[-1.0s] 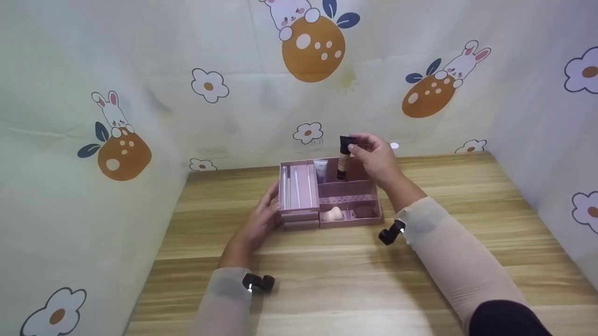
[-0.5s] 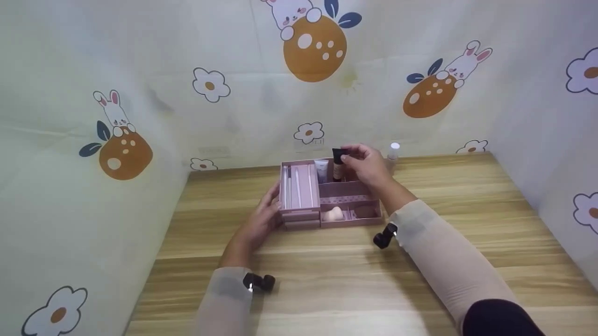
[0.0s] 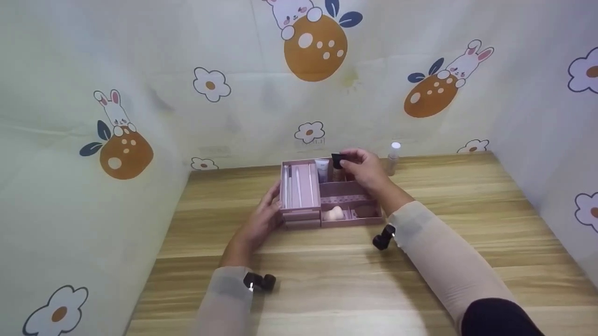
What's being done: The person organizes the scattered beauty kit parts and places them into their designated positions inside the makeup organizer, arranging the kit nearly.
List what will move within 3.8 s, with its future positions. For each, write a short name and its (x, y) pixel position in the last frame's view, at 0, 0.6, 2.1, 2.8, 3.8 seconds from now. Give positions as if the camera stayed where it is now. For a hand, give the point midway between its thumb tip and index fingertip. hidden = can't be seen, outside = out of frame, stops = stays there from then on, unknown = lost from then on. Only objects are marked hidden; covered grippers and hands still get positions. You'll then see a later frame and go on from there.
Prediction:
right hand: (337, 161) (337, 163) (357, 156) (390, 150) (389, 150)

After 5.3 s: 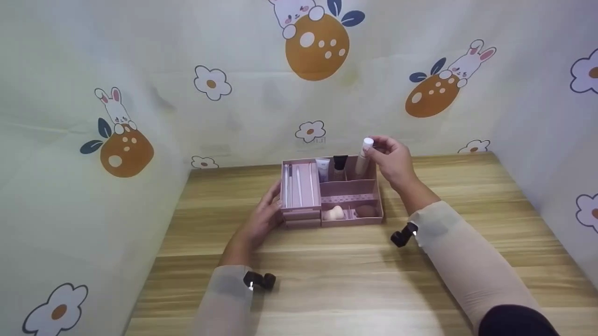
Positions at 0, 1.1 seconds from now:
right hand: (363, 147) (358, 164)

